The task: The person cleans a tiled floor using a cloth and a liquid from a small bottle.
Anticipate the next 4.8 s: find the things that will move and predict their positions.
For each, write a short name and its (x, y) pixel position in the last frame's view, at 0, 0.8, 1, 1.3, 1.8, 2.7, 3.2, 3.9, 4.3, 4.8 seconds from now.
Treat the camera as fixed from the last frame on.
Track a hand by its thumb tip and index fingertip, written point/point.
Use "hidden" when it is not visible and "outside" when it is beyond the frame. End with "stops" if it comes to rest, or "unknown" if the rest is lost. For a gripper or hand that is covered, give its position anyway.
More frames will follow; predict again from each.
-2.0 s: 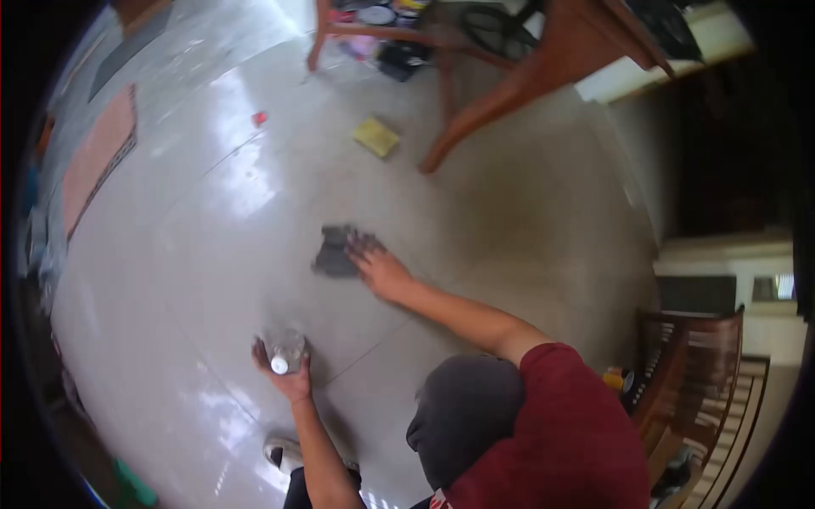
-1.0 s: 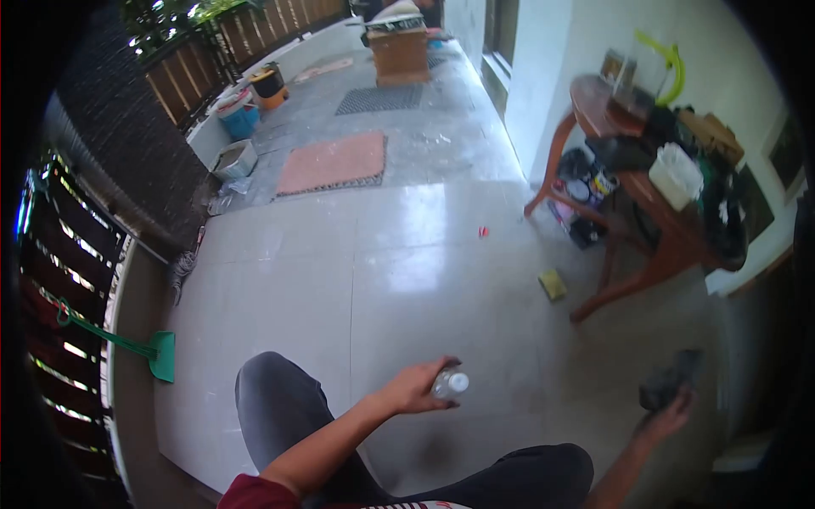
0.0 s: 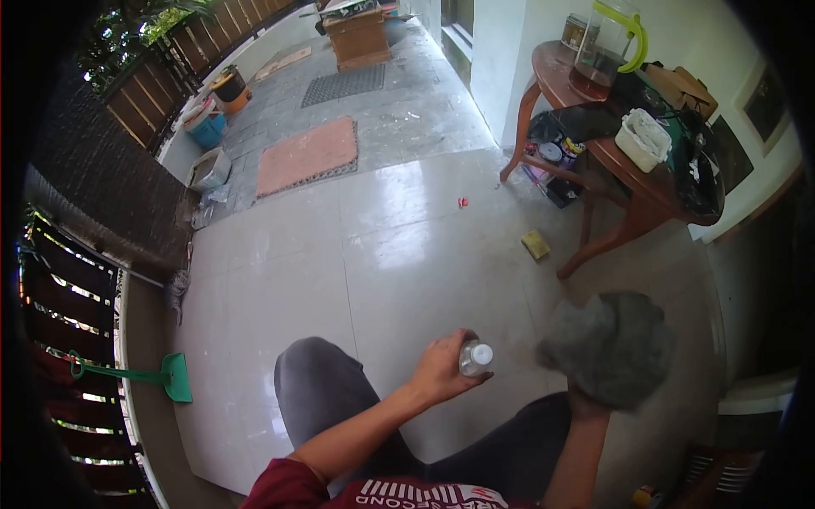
small clear plastic bottle with white cap: (475, 358) (436, 432) (405, 494) hidden hidden hidden hidden hidden hidden (785, 265)
dark grey cloth: (611, 349) (578, 412) (718, 475) hidden hidden hidden hidden hidden hidden hidden
left hand: (488, 372)/(472, 337) (474, 460)/(446, 399) outside/(416, 432) unknown
right hand: (607, 359)/(602, 332) (561, 405)/(572, 393) (678, 482)/(686, 439) unknown

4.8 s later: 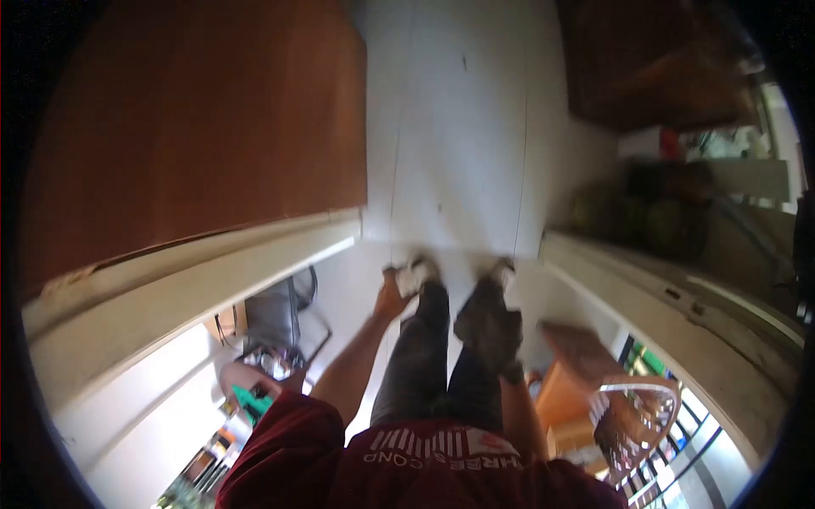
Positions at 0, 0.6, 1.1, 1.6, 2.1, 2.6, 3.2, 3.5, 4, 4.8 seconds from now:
small clear plastic bottle with white cap: (409, 280) (432, 223) (431, 215) (435, 212) (429, 227) (448, 310) (393, 232) (392, 224) (404, 219) (449, 207)
dark grey cloth: (489, 330) (459, 306) (464, 312) (468, 313) (478, 304) (493, 317) (461, 194) (474, 181) (476, 219) (483, 230)
left hand: (421, 291)/(396, 266) (443, 227)/(429, 215) (442, 217)/(428, 207) (442, 217)/(431, 204) (439, 229)/(420, 220) (460, 316)/(434, 302) (402, 242)/(381, 217) (400, 231)/(379, 207) (405, 229)/(406, 201) (458, 211)/(454, 197)
right hand: (513, 329)/(494, 316) (461, 300)/(460, 298) (472, 307)/(466, 305) (472, 311)/(470, 309) (481, 298)/(483, 294) (490, 322)/(500, 308) (459, 192)/(456, 192) (458, 171)/(471, 170) (488, 212)/(481, 202) (500, 227)/(490, 215)

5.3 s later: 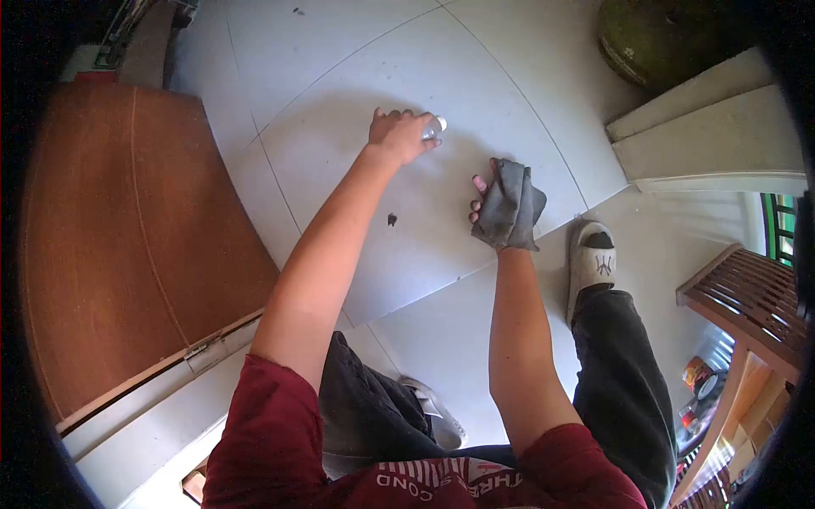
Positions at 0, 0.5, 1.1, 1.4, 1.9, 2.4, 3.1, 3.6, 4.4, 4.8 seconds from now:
small clear plastic bottle with white cap: (427, 130) (419, 136) (383, 167) (391, 164) (350, 173) (312, 243) (325, 252) stops
dark grey cloth: (509, 206) (508, 202) (507, 202) (508, 202) (508, 202) (504, 204) (493, 209) (492, 271) (492, 260) (505, 218)
left hand: (436, 145)/(427, 125) (425, 153)/(420, 127) (392, 182)/(384, 151) (394, 180)/(391, 151) (368, 179)/(347, 151) (319, 228)/(292, 233) (349, 245)/(310, 248) stops
right hand: (526, 172)/(493, 163) (521, 170)/(488, 162) (512, 169)/(489, 157) (513, 171)/(489, 159) (509, 168)/(487, 158) (507, 171)/(484, 160) (497, 175)/(475, 170) (456, 271)/(470, 253) (457, 245)/(507, 225) (460, 218)/(506, 193)

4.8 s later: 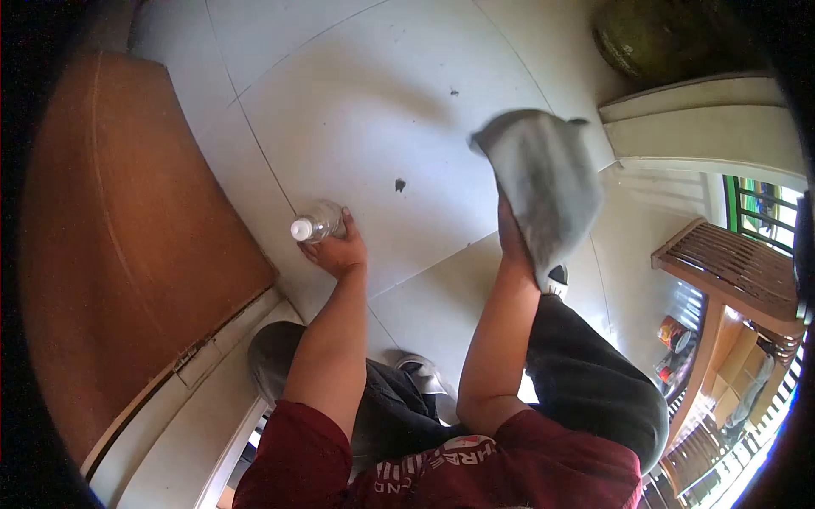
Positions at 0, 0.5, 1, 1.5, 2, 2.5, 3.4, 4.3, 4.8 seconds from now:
dark grey cloth: (544, 181) (476, 190) (508, 193) (473, 227) (471, 196) (523, 200) (523, 165) (394, 170) (393, 170)
right hand: (501, 179)/(543, 158) (499, 184)/(485, 165) (501, 168)/(500, 149) (512, 192)/(488, 175) (517, 212)/(492, 183) (547, 198)/(531, 175) (541, 179)/(535, 161) (388, 202)/(401, 185) (390, 188)/(397, 176)

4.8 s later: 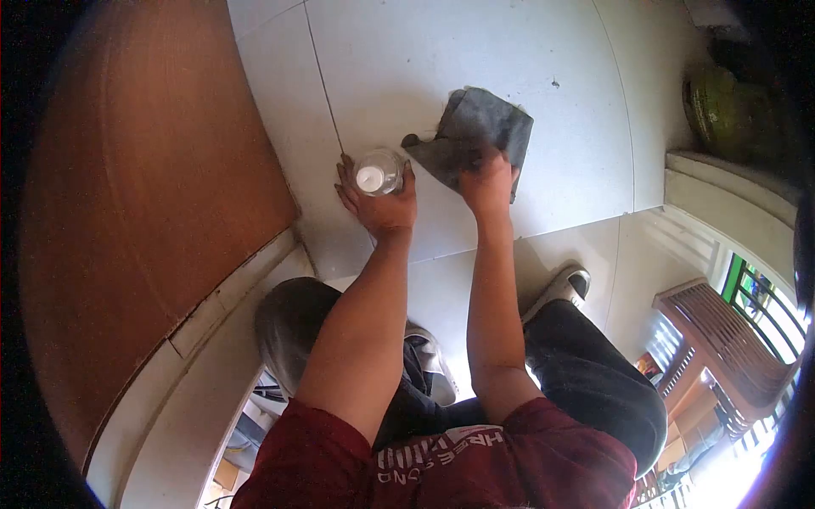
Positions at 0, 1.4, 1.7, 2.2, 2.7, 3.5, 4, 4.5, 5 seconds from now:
dark grey cloth: (476, 137) (511, 136) (478, 193) (463, 181) (570, 146) (543, 82) (558, 77) (534, 111) (561, 103)
left hand: (408, 168)/(348, 157) (410, 167)/(348, 159) (409, 167)/(348, 159) (412, 166)/(349, 156) (416, 171)/(352, 156) (409, 173)/(363, 151) stops
right hand: (466, 156)/(478, 146) (498, 163)/(493, 131) (477, 217)/(462, 194) (469, 202)/(459, 180) (597, 130)/(559, 129) (531, 118)/(514, 88) (545, 100)/(542, 73) (530, 139)/(517, 121) (576, 97)/(559, 89)

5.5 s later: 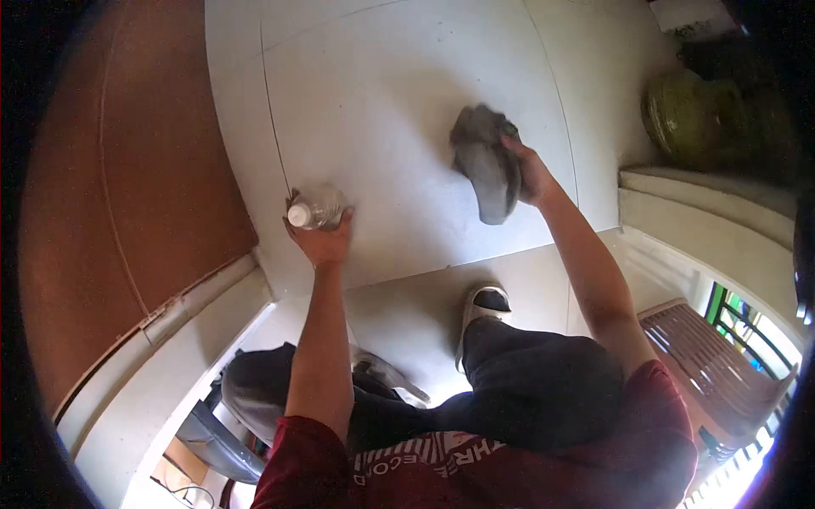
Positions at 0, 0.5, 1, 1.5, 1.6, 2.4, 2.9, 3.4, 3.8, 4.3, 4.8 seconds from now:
small clear plastic bottle with white cap: (316, 207) (441, 138) (466, 120) (466, 119) (463, 119) (382, 195) (394, 204) (387, 216) (376, 203) (380, 191) (427, 66)
dark grey cloth: (486, 160) (561, 176) (560, 174) (560, 173) (559, 173) (559, 174) (550, 178) (546, 166) (557, 154) (561, 113) (559, 113)
left hand: (346, 208)/(300, 195) (450, 160)/(436, 116) (476, 146)/(461, 106) (481, 147)/(460, 105) (481, 146)/(460, 105) (412, 202)/(382, 175) (402, 234)/(367, 204) (405, 225)/(368, 185) (401, 209)/(362, 178) (405, 194)/(365, 167) (409, 87)/(431, 46)
right hand: (504, 132)/(482, 138) (568, 172)/(579, 170) (565, 173)/(579, 169) (564, 172)/(578, 169) (565, 172)/(578, 169) (565, 172)/(582, 162) (548, 189)/(561, 168) (548, 182)/(560, 158) (565, 156)/(574, 138) (555, 129)/(573, 116) (549, 130)/(570, 113)

